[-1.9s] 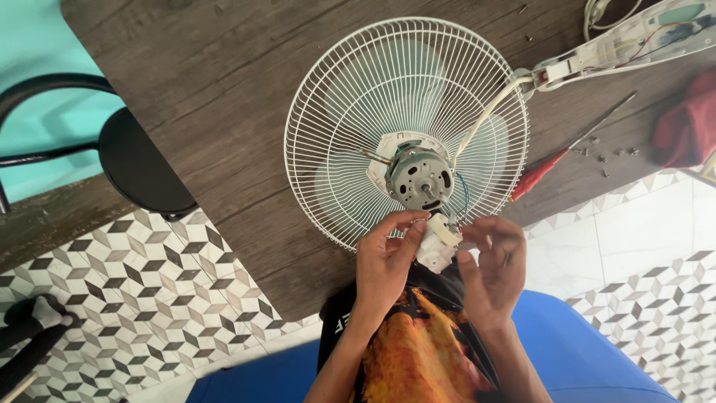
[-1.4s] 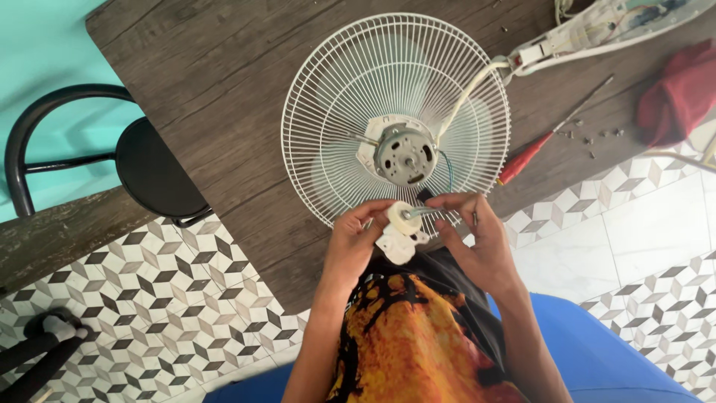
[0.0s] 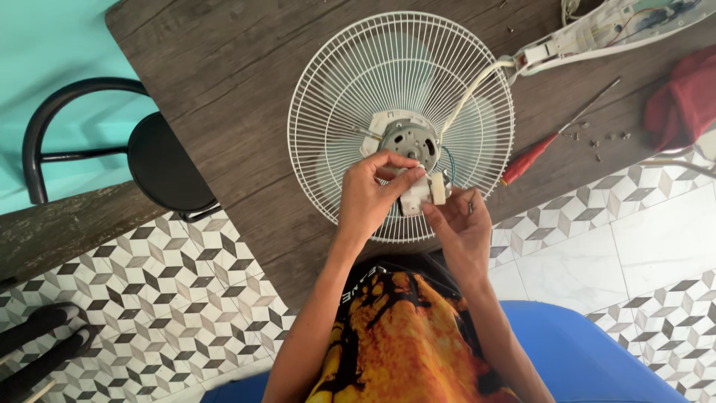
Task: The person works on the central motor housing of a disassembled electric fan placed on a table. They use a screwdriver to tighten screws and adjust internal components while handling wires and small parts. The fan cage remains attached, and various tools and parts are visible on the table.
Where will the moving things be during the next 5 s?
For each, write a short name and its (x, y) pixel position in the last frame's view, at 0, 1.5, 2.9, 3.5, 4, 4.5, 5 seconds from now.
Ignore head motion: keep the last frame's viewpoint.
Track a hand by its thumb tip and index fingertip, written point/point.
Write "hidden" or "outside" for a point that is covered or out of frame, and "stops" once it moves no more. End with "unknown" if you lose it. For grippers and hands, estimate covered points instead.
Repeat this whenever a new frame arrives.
white plastic fan gearbox with cream wheel: (422, 194) (431, 173) (422, 161) (421, 161) (423, 168) stops
left hand: (423, 173)/(417, 167) (431, 150)/(424, 150) (424, 139)/(415, 135) (427, 140)/(415, 136) (427, 153)/(418, 141) (432, 154)/(414, 135) (425, 154)/(408, 143)
right hand: (428, 207)/(455, 211) (434, 176)/(459, 183) (421, 173)/(460, 171) (421, 176)/(458, 170) stops

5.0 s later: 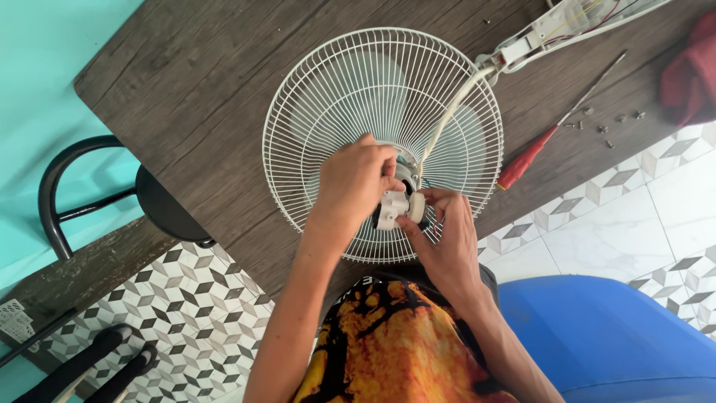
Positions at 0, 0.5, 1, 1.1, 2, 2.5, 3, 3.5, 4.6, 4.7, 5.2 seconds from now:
white plastic fan gearbox with cream wheel: (399, 208) (393, 202) (386, 197) (385, 198) (390, 203) (392, 191) (396, 188) (396, 192) (414, 191) stops
left hand: (403, 187)/(385, 178) (400, 216)/(399, 197) (394, 208)/(388, 174) (393, 210)/(387, 177) (398, 222)/(365, 160) (403, 212)/(379, 161) (409, 212)/(381, 154) (414, 215)/(381, 161) (414, 219)/(383, 163) (414, 220)/(383, 163) (407, 222)/(383, 164)
right hand: (398, 220)/(435, 212) (405, 221)/(436, 218) (425, 246)/(429, 249) (415, 259)/(423, 261) (444, 266)/(453, 259) (455, 202)/(453, 192) (419, 174)/(414, 162) (412, 177)/(409, 164) (389, 176)/(381, 172) (389, 175)/(382, 171) (382, 188)/(391, 176)

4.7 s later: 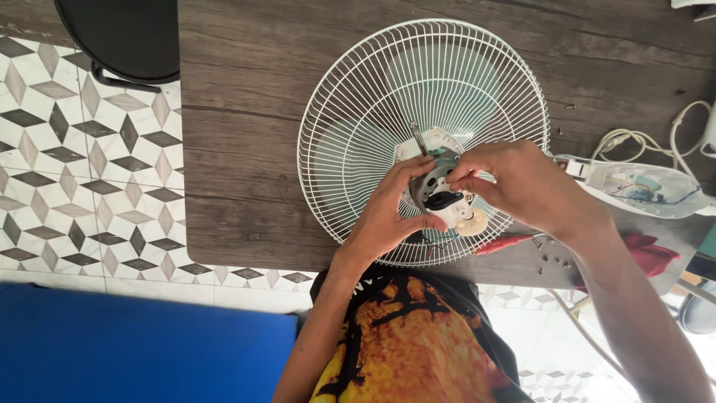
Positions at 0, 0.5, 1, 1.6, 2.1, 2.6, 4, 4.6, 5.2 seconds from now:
white plastic fan gearbox with cream wheel: (455, 210) (457, 211) (457, 204) (465, 203) (455, 201) (443, 199) (456, 195) (456, 198) (464, 184)
left hand: (446, 236)/(431, 166) (448, 236)/(435, 168) (448, 228)/(432, 163) (456, 225)/(437, 161) (455, 227)/(432, 163) (454, 217)/(430, 161) (453, 179)/(446, 171) (443, 183)/(438, 174) (473, 203)/(460, 159)
right hand: (461, 187)/(452, 179) (441, 193)/(453, 187) (448, 185)/(453, 180) (456, 184)/(460, 178) (451, 187)/(465, 187) (457, 159)/(457, 162) (437, 200)/(471, 170) (512, 245)/(512, 247) (501, 237)/(489, 247)

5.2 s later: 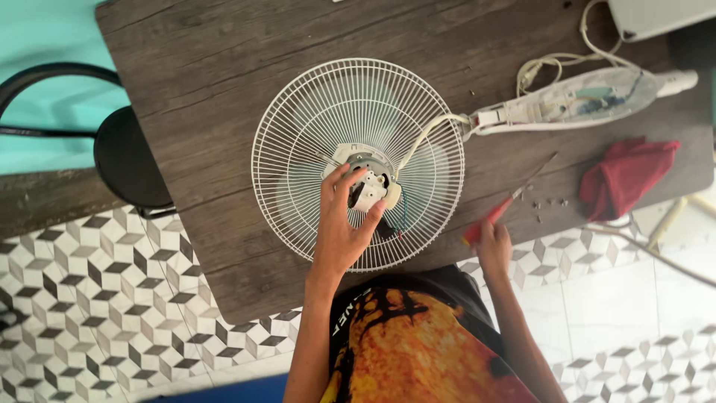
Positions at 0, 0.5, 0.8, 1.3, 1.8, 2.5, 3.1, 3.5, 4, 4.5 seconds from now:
long red screwdriver with yellow cap: (512, 197) (532, 203) (499, 167) (480, 192) (468, 198) (430, 207) (421, 219) (410, 235) (413, 243) (423, 246)
left hand: (383, 204)/(363, 173) (380, 201)/(369, 180) (384, 207)/(372, 184) (386, 209)/(375, 182) (390, 209)/(377, 181) stops
right hand: (486, 220)/(482, 235) (567, 266)/(575, 237) (594, 212)/(591, 189) (576, 216)/(603, 178) (553, 220)/(587, 185) (495, 230)/(515, 192) (478, 249)/(507, 199) (449, 270)/(505, 224) (459, 278)/(482, 215) (486, 284)/(487, 222)

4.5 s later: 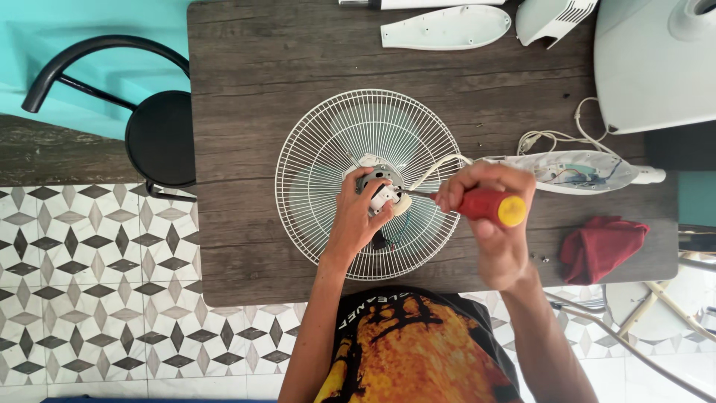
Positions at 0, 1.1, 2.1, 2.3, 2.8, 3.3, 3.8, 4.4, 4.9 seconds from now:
long red screwdriver with yellow cap: (433, 196) (441, 200) (508, 213) (508, 218) (461, 155) (426, 164) (421, 167) (408, 169) (394, 171)
left hand: (394, 206)/(388, 185) (399, 210)/(392, 189) (402, 203)/(384, 178) (396, 193)/(384, 176) (365, 181)/(369, 171) (374, 181)/(377, 172) stops
right hand: (480, 229)/(484, 183) (493, 217)/(467, 175) (589, 211)/(622, 201) (559, 195)/(584, 195) (569, 169)/(568, 135) (521, 178)/(528, 139) (513, 183)/(528, 145) (488, 190)/(505, 147) (461, 196)/(475, 146)

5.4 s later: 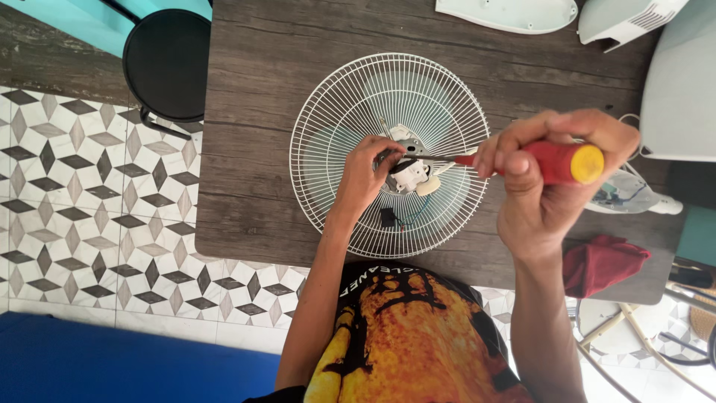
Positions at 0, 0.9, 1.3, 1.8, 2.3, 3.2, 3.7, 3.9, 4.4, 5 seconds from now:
long red screwdriver with yellow cap: (453, 159) (447, 184) (421, 178) (422, 163) (423, 160) (435, 163) (437, 163) (442, 185) (450, 166) (444, 158)
left hand: (400, 160)/(404, 151) (400, 158)/(406, 153) (400, 161)/(406, 155) (396, 161)/(403, 154) (398, 171)/(410, 162) (403, 172)/(409, 155) (400, 178)/(412, 159) (401, 173)/(412, 158) (399, 169)/(408, 160) (401, 166)/(406, 155)
right hand: (516, 154)/(561, 128) (490, 177)/(551, 181) (464, 176)/(504, 183) (486, 159)/(531, 174) (491, 162)/(522, 171) (505, 205)/(493, 204) (491, 232)/(522, 213) (496, 236)/(513, 234) (516, 231)/(551, 209) (506, 202)/(538, 191)

